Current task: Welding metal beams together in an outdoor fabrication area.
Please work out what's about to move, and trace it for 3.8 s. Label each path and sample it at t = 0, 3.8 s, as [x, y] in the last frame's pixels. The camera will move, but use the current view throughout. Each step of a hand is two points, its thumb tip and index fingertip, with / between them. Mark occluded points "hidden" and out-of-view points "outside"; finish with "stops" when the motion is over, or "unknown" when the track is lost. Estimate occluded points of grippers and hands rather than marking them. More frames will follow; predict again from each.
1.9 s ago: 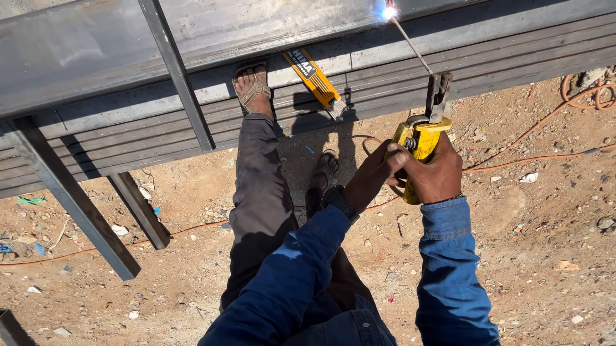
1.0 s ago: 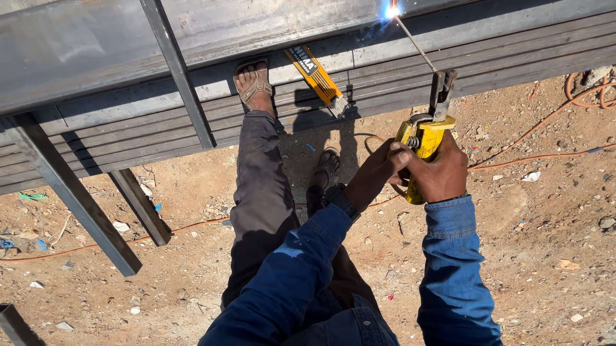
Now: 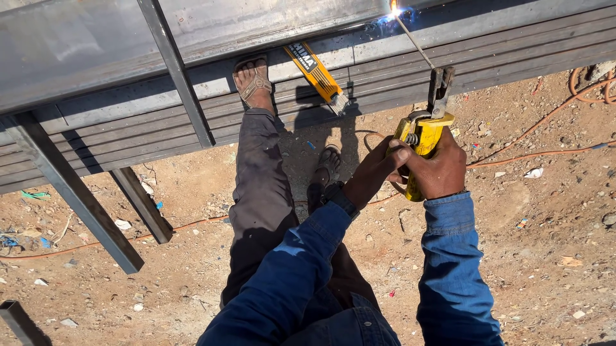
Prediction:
yellow welding electrode holder: [426, 134] [274, 132]
left hand: [400, 152]/[411, 145] [288, 162]/[276, 135]

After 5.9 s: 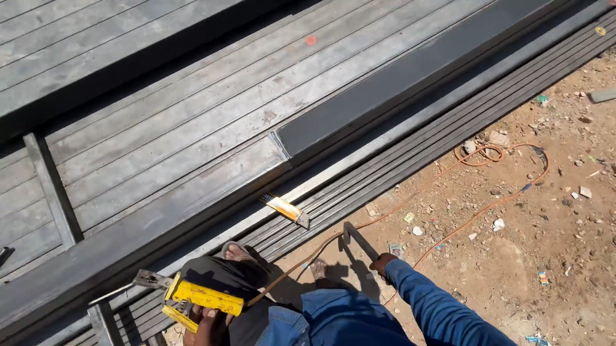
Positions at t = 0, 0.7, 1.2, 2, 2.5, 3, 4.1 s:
yellow welding electrode holder: [193, 294] [224, 312] [215, 311] [220, 316] [217, 309] stops
L-shaped steel chipping hammer: [365, 246] [313, 150] [309, 145] [306, 142] [319, 138] [318, 161] [324, 168]
left hand: [219, 338]/[219, 313] [236, 324]/[235, 310] [231, 328]/[230, 316] [231, 330]/[229, 316] [233, 327]/[230, 313] [230, 323]/[228, 310] [232, 321]/[230, 306]
right hand: [369, 266]/[376, 272] [312, 183]/[317, 190] [314, 175]/[320, 180] [313, 178]/[317, 181] [319, 182]/[323, 186] [324, 194]/[328, 196] [332, 202]/[337, 203]

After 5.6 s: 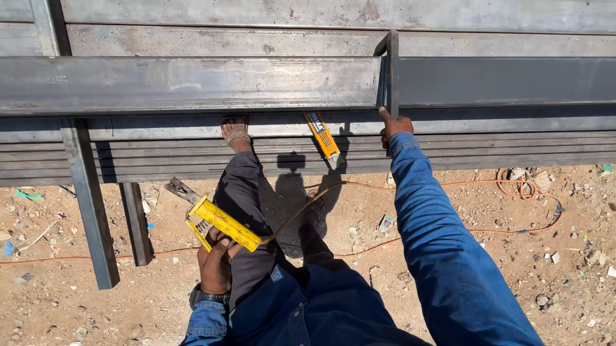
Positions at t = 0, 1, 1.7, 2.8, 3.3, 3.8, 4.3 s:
yellow welding electrode holder: [214, 216] [216, 220] [218, 218] [374, 168] [396, 137] [394, 128] [396, 129]
L-shaped steel chipping hammer: [393, 81] [398, 84] [270, 81] [233, 92] stops
left hand: [221, 239]/[224, 219] [226, 241]/[229, 222] [228, 238]/[232, 222] [354, 179]/[356, 177] [360, 144]/[379, 148] [361, 138]/[381, 142] [361, 138]/[381, 143]
right hand: [381, 108]/[384, 123] [404, 91]/[389, 112] [269, 111]/[277, 122] [362, 184]/[374, 165] [372, 141]/[391, 140] [368, 133]/[391, 130] [371, 134]/[393, 130]

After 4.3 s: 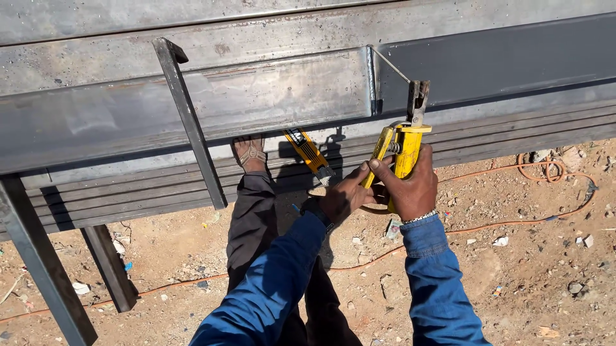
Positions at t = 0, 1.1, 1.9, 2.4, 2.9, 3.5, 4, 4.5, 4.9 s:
right hand: [373, 161]/[402, 152] [370, 159]/[401, 148] [415, 150]/[408, 146] [372, 157]/[403, 151] stops

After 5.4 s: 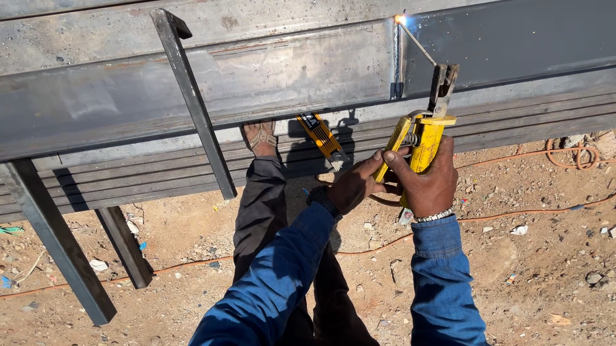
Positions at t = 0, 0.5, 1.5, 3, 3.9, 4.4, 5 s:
left hand: [376, 152]/[404, 151] [383, 162]/[401, 150] [375, 151]/[400, 149] [377, 155]/[400, 151] [374, 152]/[399, 151] stops

